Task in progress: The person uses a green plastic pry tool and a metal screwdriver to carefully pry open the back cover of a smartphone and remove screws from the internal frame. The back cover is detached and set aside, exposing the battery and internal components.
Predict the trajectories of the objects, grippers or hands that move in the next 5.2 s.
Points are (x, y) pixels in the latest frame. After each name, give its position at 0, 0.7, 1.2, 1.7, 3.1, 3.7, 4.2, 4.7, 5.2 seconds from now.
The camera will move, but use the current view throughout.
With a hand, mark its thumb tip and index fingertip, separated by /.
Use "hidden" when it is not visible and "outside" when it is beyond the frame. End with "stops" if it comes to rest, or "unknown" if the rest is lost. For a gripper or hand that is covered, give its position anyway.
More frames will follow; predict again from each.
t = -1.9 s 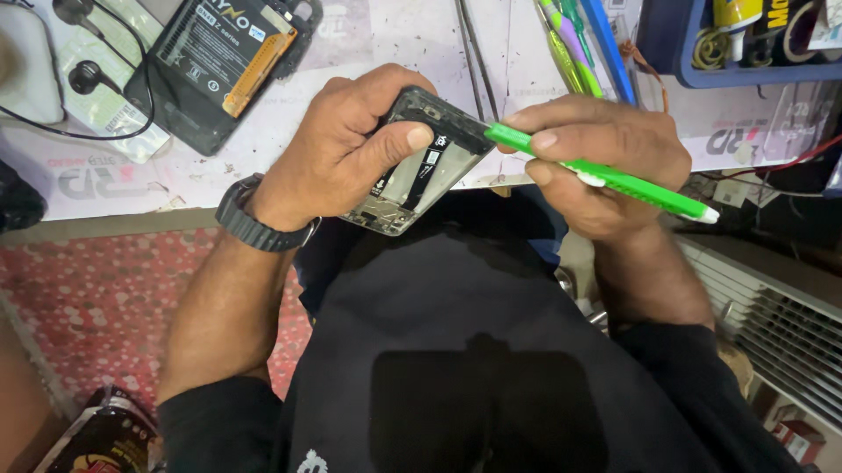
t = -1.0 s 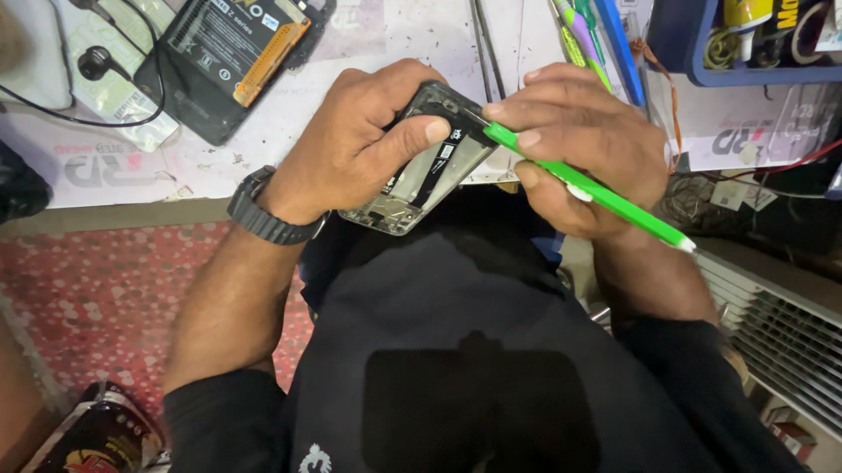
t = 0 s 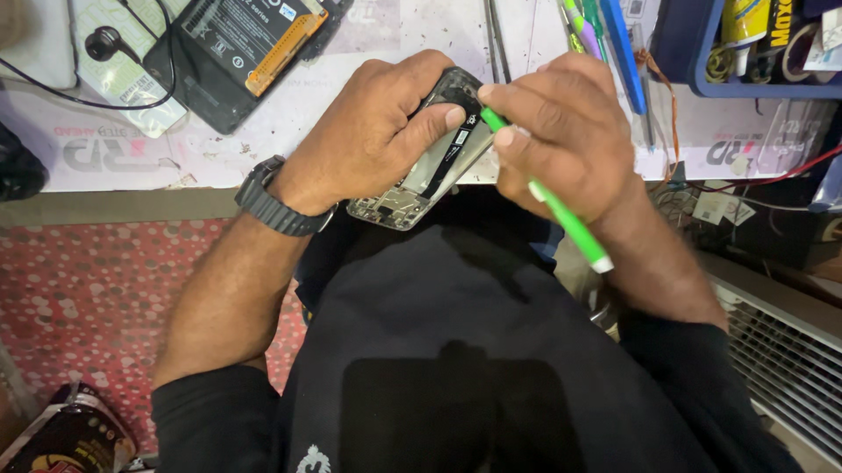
opened smartphone frame: (429, 151) (430, 157) (428, 154) (428, 161) (435, 165) (434, 167) (434, 173) stops
bright green utility knife: (546, 192) (605, 135) (578, 170) (616, 93) (603, 124) (605, 76) (574, 72) (647, 119) hidden
left hand: (465, 115)/(441, 104) (465, 126)/(455, 110) (463, 123)/(446, 108) (464, 134)/(454, 112) (471, 130)/(445, 91) (470, 133)/(450, 90) (467, 138)/(457, 105) (464, 133)/(444, 99) (462, 132)/(442, 104)
right hand: (502, 121)/(499, 124) (530, 119)/(537, 98) (512, 124)/(520, 111) (553, 96)/(558, 82) (542, 114)/(557, 94) (546, 91)/(547, 79) (548, 85)/(534, 89) (573, 117)/(565, 99) unknown

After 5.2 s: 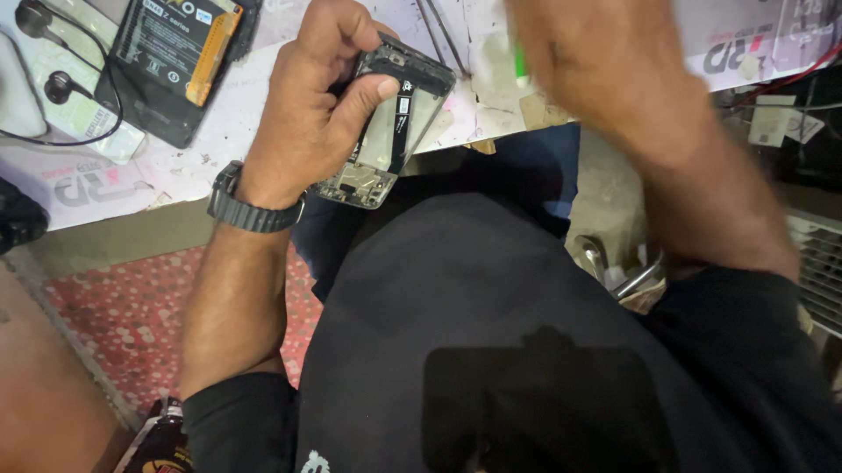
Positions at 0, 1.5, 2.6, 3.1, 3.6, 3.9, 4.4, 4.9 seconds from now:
opened smartphone frame: (382, 124) (391, 114) (365, 111) (364, 115) (368, 111) (382, 121) (380, 116) (399, 178)
dark green screwdriver: outside outside outside outside outside outside outside (478, 25)
left hand: (396, 77)/(363, 51) (393, 90)/(354, 59) (364, 56)/(316, 22) (358, 56)/(312, 29) (362, 55)/(324, 33) (377, 73)/(343, 47) (376, 78)/(346, 55) (396, 131)/(372, 101)

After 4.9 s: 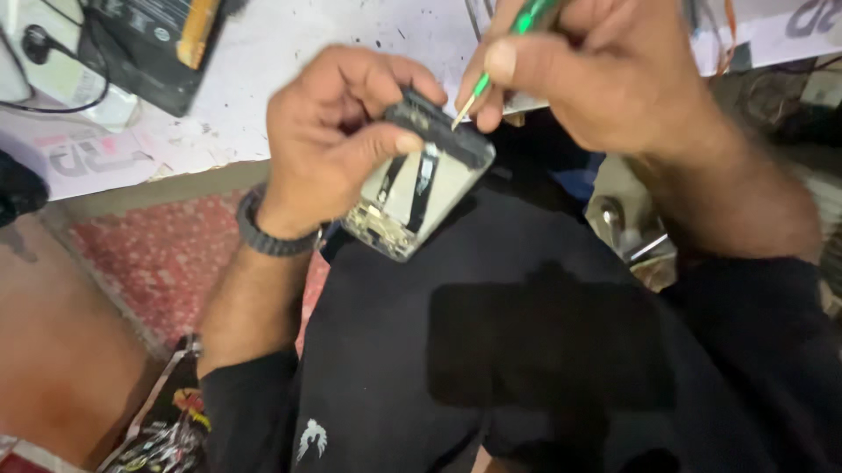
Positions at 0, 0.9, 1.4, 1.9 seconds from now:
opened smartphone frame: (416, 179) (438, 214) (415, 188) (413, 164)
dark green screwdriver: (518, 29) (596, 109) (627, 127) (618, 115)
left hand: (414, 127)/(389, 92) (443, 191)/(442, 160) (418, 176)/(414, 122) (424, 153)/(414, 103)
right hand: (495, 46)/(483, 79) (529, 155)/(513, 157) (551, 153)/(555, 114) (539, 149)/(540, 106)

